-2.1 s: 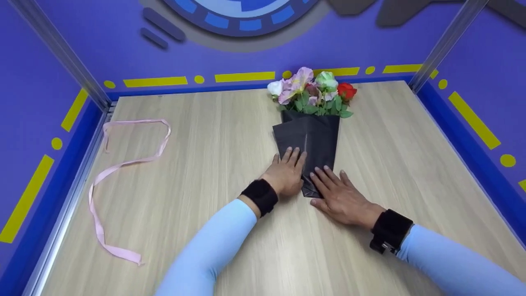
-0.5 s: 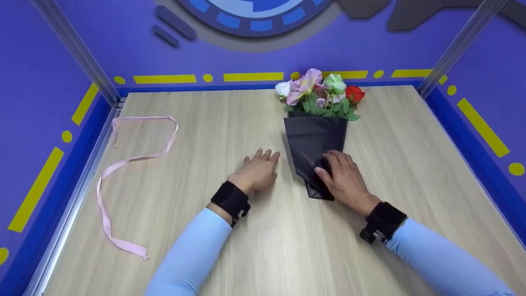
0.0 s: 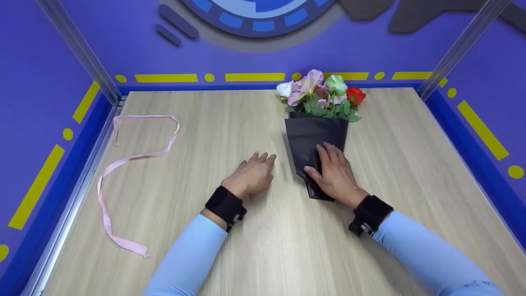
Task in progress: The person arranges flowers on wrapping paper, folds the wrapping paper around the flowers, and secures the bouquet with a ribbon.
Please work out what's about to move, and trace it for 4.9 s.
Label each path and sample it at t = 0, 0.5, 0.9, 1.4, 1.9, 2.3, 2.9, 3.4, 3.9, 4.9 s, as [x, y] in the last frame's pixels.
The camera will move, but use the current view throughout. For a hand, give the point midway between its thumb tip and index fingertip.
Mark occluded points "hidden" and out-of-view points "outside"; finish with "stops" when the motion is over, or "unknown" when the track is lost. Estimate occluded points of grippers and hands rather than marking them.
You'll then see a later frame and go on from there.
pink ribbon: [138, 157] [138, 157] [138, 157] [138, 157] [138, 157] [138, 157] [138, 157] [98, 174] [128, 184] [226, 204]
left hand: [276, 167] [241, 170] [245, 178] [213, 190] unknown
right hand: [316, 159] [315, 157] [311, 160] [309, 160] [312, 153] [318, 146] [317, 145] [286, 162] [263, 182] [247, 208]

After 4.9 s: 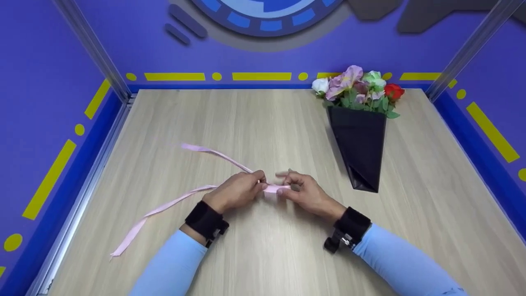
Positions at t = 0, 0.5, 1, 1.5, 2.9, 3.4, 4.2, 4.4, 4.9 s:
flower bouquet in black wrapping paper: [358, 123] [358, 123] [358, 123] [358, 123] [358, 123] [357, 124] [349, 121] [348, 119] [349, 114]
pink ribbon: [265, 188] [266, 190] [275, 195] [284, 189] [281, 188] stops
left hand: [268, 189] [238, 188] [216, 189] [189, 189] [163, 189] [207, 174] [232, 192] stops
right hand: [285, 195] [327, 195] [378, 208] [409, 194] [411, 178] [375, 168] [363, 159] [359, 157] [356, 149]

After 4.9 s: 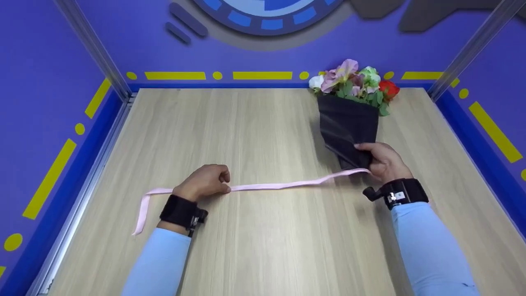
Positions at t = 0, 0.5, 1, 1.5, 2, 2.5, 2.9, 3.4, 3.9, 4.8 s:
flower bouquet in black wrapping paper: [350, 113] [358, 111] [325, 123] [306, 126] [303, 118] [296, 123] [296, 125] [295, 123] [284, 124] [281, 145]
pink ribbon: [284, 185] [284, 187] [275, 177] stops
left hand: [232, 190] [231, 188] [272, 157] [278, 147] [266, 141] [268, 145] [269, 145] [269, 146] [280, 145] [268, 160]
right hand: [358, 149] [364, 145] [333, 155] [313, 158] [303, 153] [299, 158] [296, 159] [294, 164] [292, 165] [303, 177]

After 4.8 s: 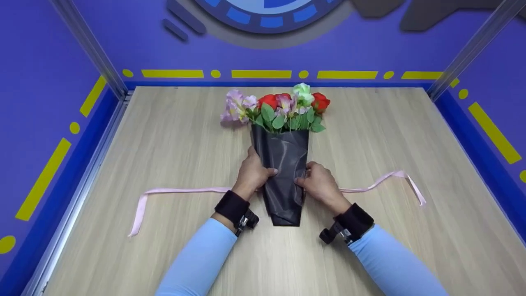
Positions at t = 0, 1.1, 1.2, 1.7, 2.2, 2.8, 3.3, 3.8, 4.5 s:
pink ribbon: [280, 190] [284, 188] [285, 188] [288, 186] [288, 187] [315, 186] [309, 156] [296, 158] [298, 164]
left hand: [267, 161] [218, 190] [212, 191] [218, 167] [240, 153] [278, 142] [312, 166] [301, 163] [296, 156]
right hand: [302, 178] [349, 190] [356, 189] [355, 174] [349, 156] [347, 141] [307, 137] [297, 145] [299, 150]

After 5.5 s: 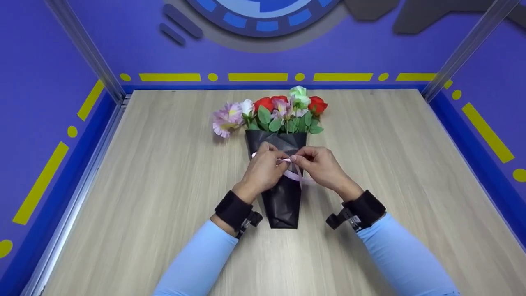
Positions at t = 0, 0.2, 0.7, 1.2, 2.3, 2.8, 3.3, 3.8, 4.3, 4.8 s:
pink ribbon: [289, 164] [289, 164] [286, 166] [282, 165] [282, 182] [282, 181] [281, 184] [282, 185] [282, 185] [290, 184]
left hand: [292, 166] [294, 172] [286, 170] [269, 168] [259, 193] [264, 188] [243, 190] [233, 194] [235, 197] [198, 188]
right hand: [296, 164] [296, 162] [297, 164] [302, 168] [313, 181] [314, 188] [332, 190] [345, 189] [352, 184] [355, 178]

